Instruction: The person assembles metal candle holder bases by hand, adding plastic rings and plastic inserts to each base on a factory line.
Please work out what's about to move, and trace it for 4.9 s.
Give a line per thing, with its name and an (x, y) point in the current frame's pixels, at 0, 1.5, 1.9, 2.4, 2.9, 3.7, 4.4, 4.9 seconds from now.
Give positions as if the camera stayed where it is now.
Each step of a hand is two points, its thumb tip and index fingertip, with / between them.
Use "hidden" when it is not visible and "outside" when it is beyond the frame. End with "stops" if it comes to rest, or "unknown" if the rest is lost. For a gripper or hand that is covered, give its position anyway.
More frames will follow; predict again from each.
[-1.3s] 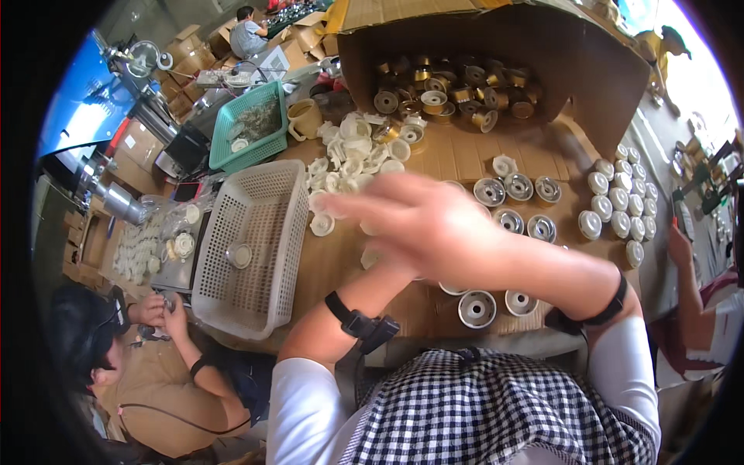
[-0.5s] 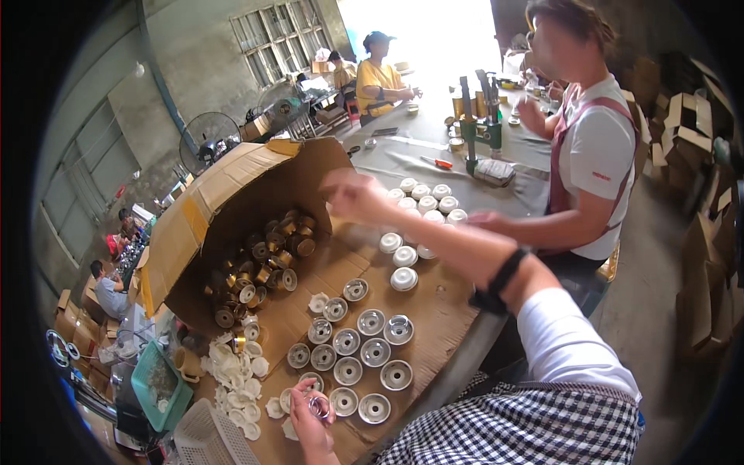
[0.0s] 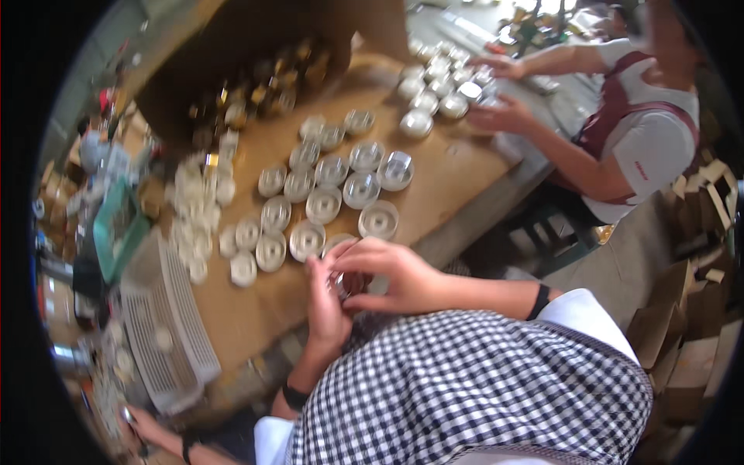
metal candle holder base: (359, 121) (359, 121) (359, 121) (359, 121) (363, 125) (388, 118) stops
white plastic insert: (312, 128) hidden (367, 107) (354, 115) (365, 126) (389, 115) stops
white plastic insert: hidden hidden (229, 214) (309, 143) (329, 149) (341, 143) hidden hidden
white plastic insert: hidden hidden hidden hidden hidden hidden (228, 211) (266, 182)
white plastic insert: hidden hidden hidden hidden hidden hidden (260, 156) (305, 162)
left hand: (304, 255)/(350, 242) (237, 210)/(232, 190) (230, 224)/(223, 202) (314, 148)/(306, 126) (328, 155)/(325, 134) (222, 207)/(211, 198) (234, 219)/(225, 207) (276, 196)/(267, 176)
right hand: (354, 306)/(331, 265) (313, 150)/(311, 144) (354, 123)/(365, 103) (351, 131)/(353, 105) (367, 139)/(359, 120) (232, 190)/(226, 177) (270, 167)/(259, 152) (317, 173)/(301, 157)

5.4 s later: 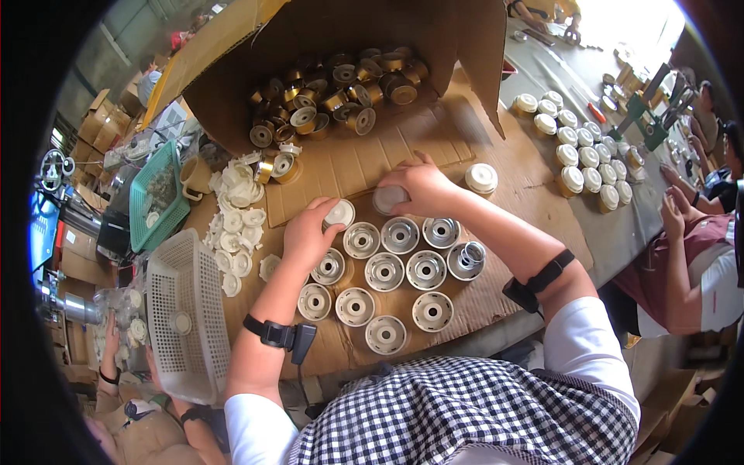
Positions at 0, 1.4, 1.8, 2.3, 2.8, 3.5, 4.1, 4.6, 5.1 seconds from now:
metal candle holder base: (391, 200) (499, 177) stops
metal candle holder base: (338, 215) (453, 179) stops
gold base with white insert: hidden hidden hidden (522, 207) (148, 314) (155, 355) (197, 347) (197, 348) hidden
white plastic insert: (338, 213) (455, 177) stops
white plastic insert: (391, 198) (501, 174) stops
white plastic insert: hidden hidden hidden hidden hidden hidden (270, 237) (282, 234) (350, 202)
left hand: (342, 227)/(337, 201) (258, 210)/(243, 192) (267, 196)/(247, 176) (520, 254)/(524, 194) (149, 317)/(145, 305) (167, 351)/(153, 354) (208, 357)/(196, 350) (255, 263)/(246, 243) (258, 282)/(246, 265)
right hand: (397, 215)/(383, 188) (277, 188)/(262, 175) (313, 214)/(301, 195) (369, 232)/(362, 212) (321, 237)/(311, 223) (320, 233)/(309, 221) (331, 206)/(325, 196) (290, 240)/(285, 231) (355, 218)/(343, 192)

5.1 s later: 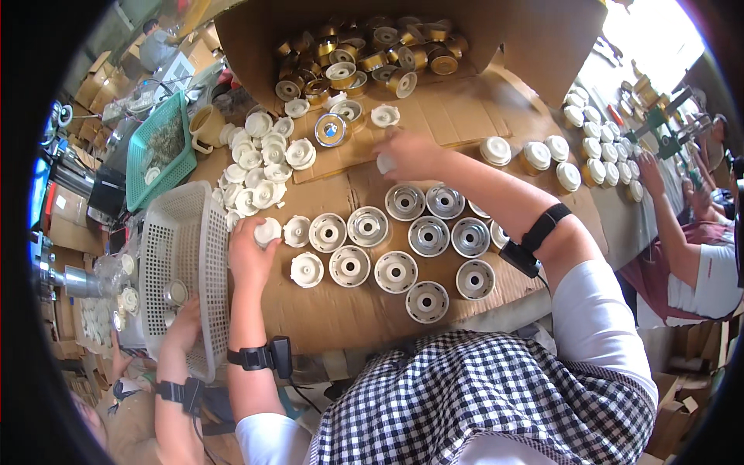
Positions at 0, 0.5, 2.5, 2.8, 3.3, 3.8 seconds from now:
metal candle holder base: (405, 202) (402, 203) (420, 187) stops
white plastic insert: (267, 231) (368, 223) stops
white plastic insert: (386, 163) (402, 201) (420, 185) stops
white plastic insert: hidden hidden (250, 252) (290, 293) (287, 309) (464, 236)
white plastic insert: hidden hidden hidden (302, 229) (436, 130) (516, 225)
left hand: (273, 244)/(261, 225) (371, 242)/(365, 211) (248, 249)/(241, 236) (306, 298)/(282, 281) (300, 322)/(285, 298) (459, 257)/(467, 222)
right hand: (387, 180)/(376, 153) (408, 221)/(392, 191) (467, 199)/(463, 165) (315, 244)/(291, 220) (432, 152)/(437, 117) (507, 237)/(522, 212)

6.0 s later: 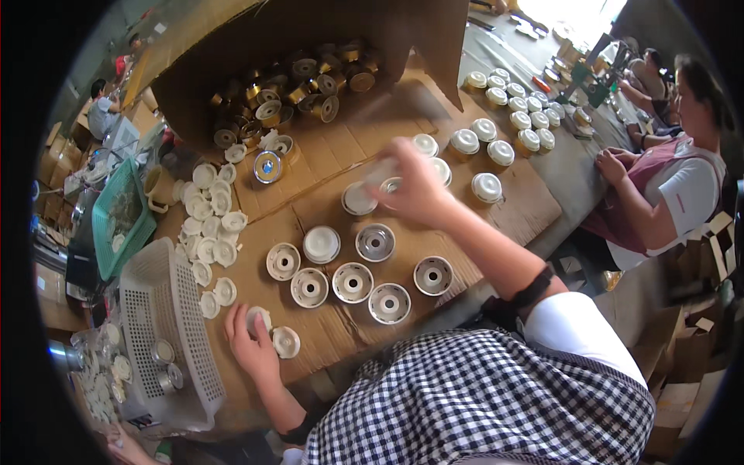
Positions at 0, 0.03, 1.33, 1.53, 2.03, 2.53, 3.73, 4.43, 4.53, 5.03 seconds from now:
metal candle holder base: (359, 199) (359, 199) (359, 199) (359, 199) (362, 197) (440, 154) hidden hidden hidden hidden
metal candle holder base: (437, 172) (437, 172) (437, 172) (437, 172) (437, 172) (507, 156) hidden hidden hidden hidden
metal candle holder base: (374, 242) (374, 242) (380, 237) (377, 241) (376, 232) (447, 182) hidden hidden hidden hidden
metal candle holder base: (432, 276) (432, 276) (432, 276) (432, 276) (432, 276) (432, 276) (432, 276) (406, 264) (404, 260) (426, 248)
metal candle holder base: (389, 303) (389, 303) (389, 303) (389, 303) (389, 303) (389, 303) (389, 303) (389, 303) (377, 287) (397, 276)
metal candle holder base: (352, 282) (352, 282) (352, 282) (352, 282) (352, 282) (352, 282) (352, 282) (352, 282) (352, 251) (368, 239)
metal candle holder base: (321, 244) (321, 244) (321, 244) (321, 244) (321, 244) (321, 244) (321, 244) (321, 244) (321, 244) (373, 188)
metal candle holder base: (309, 287) (309, 287) (309, 287) (309, 287) (309, 287) (309, 287) (309, 287) (316, 280) (322, 278) (345, 273)
metal candle holder base: (284, 262) (284, 262) (284, 262) (284, 262) (284, 262) (284, 262) (284, 262) (297, 247) (303, 247) (325, 238)
white plastic insert: (359, 198) (359, 198) (359, 198) (359, 198) (361, 195) (440, 152) hidden hidden hidden hidden
white plastic insert: (378, 177) (394, 167) (393, 193) (395, 198) (408, 186) hidden hidden hidden hidden hidden
white plastic insert: (258, 320) (259, 319) (380, 235) (377, 238) (376, 231) (447, 181) hidden hidden hidden hidden
left hand: (255, 315)/(245, 305) (261, 317)/(248, 306) (389, 256)/(375, 222) (374, 263)/(346, 220) (320, 287)/(304, 272) (336, 301)/(321, 281) (363, 336)/(305, 292) (346, 303)/(298, 237) (353, 299)/(305, 235) (367, 293)/(326, 234)
right hand: (355, 208)/(358, 174) (375, 194)/(384, 165) (397, 209)/(385, 185) (391, 226)/(378, 177) (382, 248)/(358, 210) (440, 203)/(430, 162) (451, 148)/(456, 120) (400, 300)/(386, 231) (391, 283)/(376, 216) (377, 192)/(363, 179)

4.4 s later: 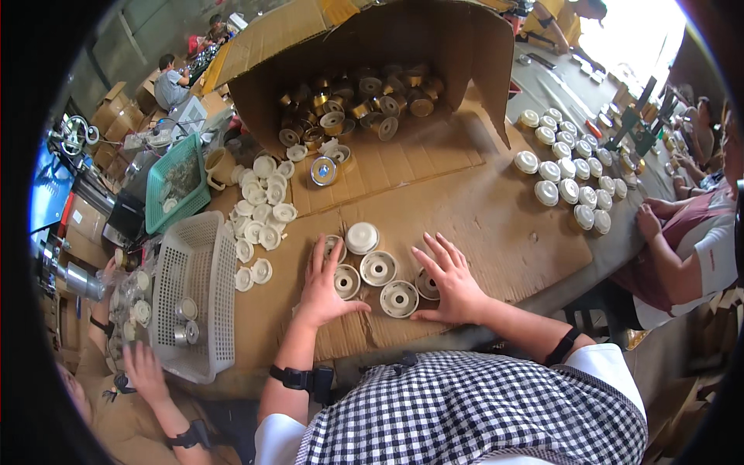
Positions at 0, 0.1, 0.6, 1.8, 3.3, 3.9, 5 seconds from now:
metal candle holder base: (429, 284) (427, 278) (449, 272) (443, 261) (444, 260) (442, 264) (450, 268)
metal candle holder base: (399, 299) (396, 297) (418, 292) (411, 274) (410, 272) (409, 286) (409, 286)
metal candle holder base: (378, 269) (381, 261) (399, 254) (411, 239) (419, 248) stops
metal candle holder base: (362, 238) (362, 238) (409, 210) hidden hidden hidden hidden
metal candle holder base: (344, 281) (350, 281) (371, 281) (381, 257) (381, 257) (371, 283) (371, 283)
metal candle holder base: (334, 249) (338, 250) (358, 246) (387, 215) (387, 215) (387, 215) (388, 236)
white plastic insert: (306, 319) (306, 319) (306, 319) (370, 291) (362, 288) (361, 301) (361, 301)
left hand: (367, 309)/(336, 240) (375, 307)/(343, 240) (388, 304)/(361, 242) (402, 297)/(369, 243) (400, 287)/(366, 242) (345, 157)/(319, 128) (389, 226)/(399, 185)
right hand: (417, 316)/(416, 249) (411, 298)/(409, 234) (416, 214)/(405, 200) (432, 289)/(447, 232) (439, 283)/(451, 233) (433, 288)/(450, 241) (436, 277)/(448, 239)

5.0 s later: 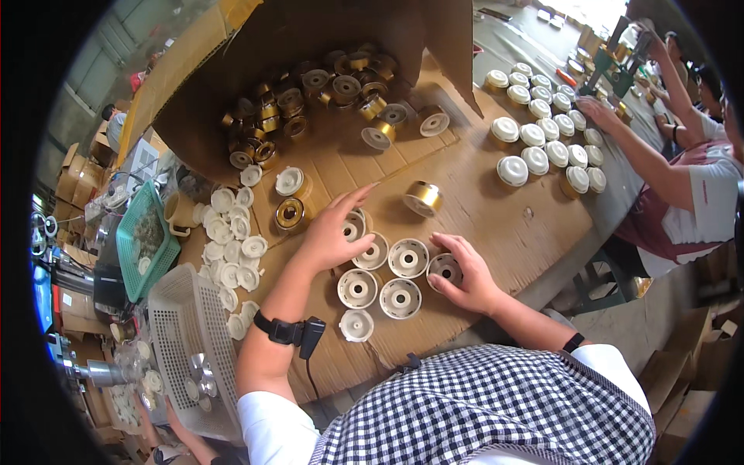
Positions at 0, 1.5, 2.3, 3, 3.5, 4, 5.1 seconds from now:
metal candle holder base: (445, 271) (445, 290) stops
metal candle holder base: (370, 250) (372, 280) stops
shiny gold base: (289, 213) (289, 213) (321, 243) stops
white plastic insert: (357, 325) (357, 325) (357, 325) (321, 354) (288, 373) (277, 386) (298, 342)
left hand: (368, 238)/(368, 188) (287, 281)/(260, 260) (309, 242)/(313, 220) (350, 354)/(304, 330) (318, 358)/(256, 350) (315, 376)/(243, 352) (274, 338)/(287, 334)
right hand: (432, 281)/(436, 237) (481, 168)/(493, 134) (410, 195)/(404, 182) (452, 182)/(441, 176) (458, 179)/(445, 178) (458, 179)/(446, 179) (441, 198)/(434, 189)

